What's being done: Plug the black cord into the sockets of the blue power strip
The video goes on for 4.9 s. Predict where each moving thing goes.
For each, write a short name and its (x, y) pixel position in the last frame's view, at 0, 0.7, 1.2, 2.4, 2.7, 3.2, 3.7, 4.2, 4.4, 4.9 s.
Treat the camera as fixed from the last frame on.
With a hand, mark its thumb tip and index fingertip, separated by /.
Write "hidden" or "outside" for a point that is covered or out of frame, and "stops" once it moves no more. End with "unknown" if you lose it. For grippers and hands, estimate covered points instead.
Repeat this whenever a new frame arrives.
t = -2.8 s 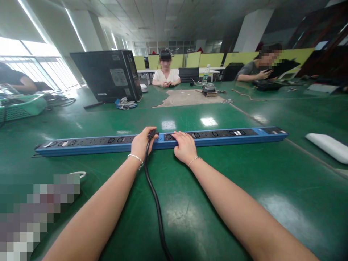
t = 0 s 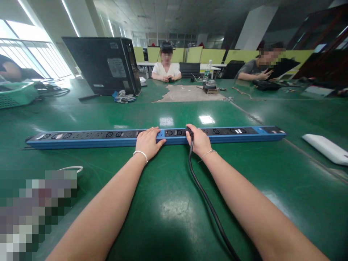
black power cord with plug: (190, 133) (190, 132) (199, 122) (231, 133) (253, 120) (262, 126) (257, 129) (257, 130) (257, 129) (277, 123)
right hand: (187, 132)/(185, 126) (188, 132)/(185, 126) (197, 124)/(194, 116) (226, 132)/(223, 126) (252, 123)/(252, 117) (260, 127)/(259, 123) (253, 129)/(252, 124) (255, 130)/(255, 125) (255, 129)/(255, 125) (280, 123)/(278, 119)

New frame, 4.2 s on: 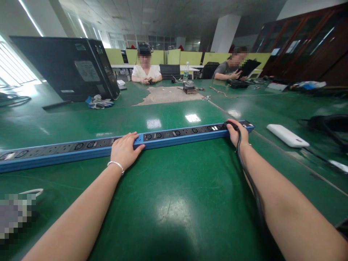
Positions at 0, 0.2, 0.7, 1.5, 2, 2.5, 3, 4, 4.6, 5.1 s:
black power cord with plug: (229, 125) (229, 124) (244, 117) (237, 123) (237, 120) (229, 122) (229, 124) (206, 128) (211, 122) (177, 130)
right hand: (228, 125)/(228, 120) (228, 124)/(228, 120) (246, 117)/(245, 114) (235, 124)/(235, 120) (240, 119)/(238, 116) (230, 122)/(228, 119) (228, 125)/(228, 120) (204, 128)/(203, 122) (212, 121)/(210, 117) (174, 128)/(171, 125)

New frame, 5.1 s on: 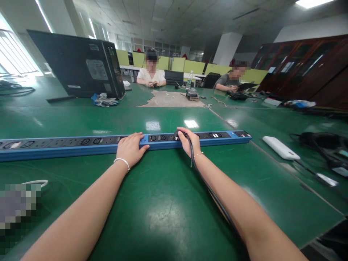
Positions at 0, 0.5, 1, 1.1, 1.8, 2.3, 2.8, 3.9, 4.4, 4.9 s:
black power cord with plug: (181, 134) (178, 133) (173, 139) (173, 139) (173, 137) (151, 132) (137, 138) (143, 135) (144, 138) (143, 139)
left hand: (147, 145)/(144, 136) (148, 145)/(144, 136) (148, 145)/(144, 136) (148, 145)/(144, 136) (148, 145)/(137, 132) (147, 145)/(136, 132) (135, 139)/(137, 130) (143, 141)/(138, 130) (145, 140)/(146, 131) (146, 140)/(147, 134)
right hand: (179, 132)/(176, 129) (174, 130)/(172, 127) (172, 136)/(170, 131) (171, 137)/(169, 132) (171, 137)/(171, 131) (147, 132)/(147, 126) (137, 135)/(137, 130) (142, 134)/(142, 130) (153, 146)/(146, 131) (160, 147)/(155, 136)

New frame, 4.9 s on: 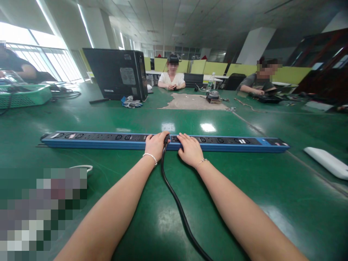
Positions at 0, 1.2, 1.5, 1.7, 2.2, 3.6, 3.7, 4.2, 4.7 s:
black power cord with plug: (166, 139) (134, 136) (135, 138) (134, 137) (136, 137) (164, 136) (165, 136) (167, 139) (167, 140)
left hand: (169, 140)/(170, 135) (138, 137)/(138, 131) (140, 138)/(139, 132) (139, 138)/(140, 132) (139, 138)/(140, 132) (163, 138)/(166, 130) (164, 138)/(167, 130) (165, 139)/(169, 133) (166, 143)/(168, 133)
right hand: (182, 148)/(177, 137) (180, 148)/(176, 137) (180, 148)/(176, 137) (180, 148)/(176, 137) (180, 147)/(176, 137) (181, 147)/(177, 137) (181, 147)/(177, 137) (181, 147)/(177, 137) (169, 145)/(166, 129)

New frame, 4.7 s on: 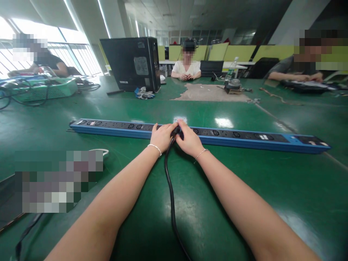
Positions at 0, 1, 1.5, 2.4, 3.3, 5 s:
black power cord with plug: (176, 131) (214, 127) (212, 128) (206, 132) (254, 120) (254, 134)
right hand: (178, 136)/(176, 120) (209, 124)/(207, 120) (208, 128)/(206, 122) (204, 132)/(202, 126) (255, 118)/(252, 113) (250, 136)/(247, 129)

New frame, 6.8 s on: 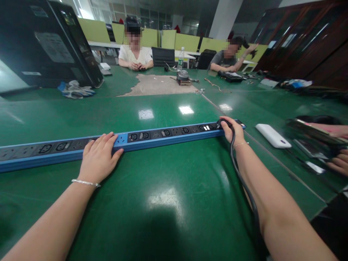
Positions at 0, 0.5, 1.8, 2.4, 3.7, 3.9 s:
black power cord with plug: (222, 123) (221, 124) (231, 121) (224, 122) (241, 115) (233, 119)
right hand: (222, 122)/(219, 119) (220, 124)/(218, 120) (235, 120)/(233, 116) (224, 121)/(222, 118) (243, 117)/(236, 111) (235, 120)/(232, 116)

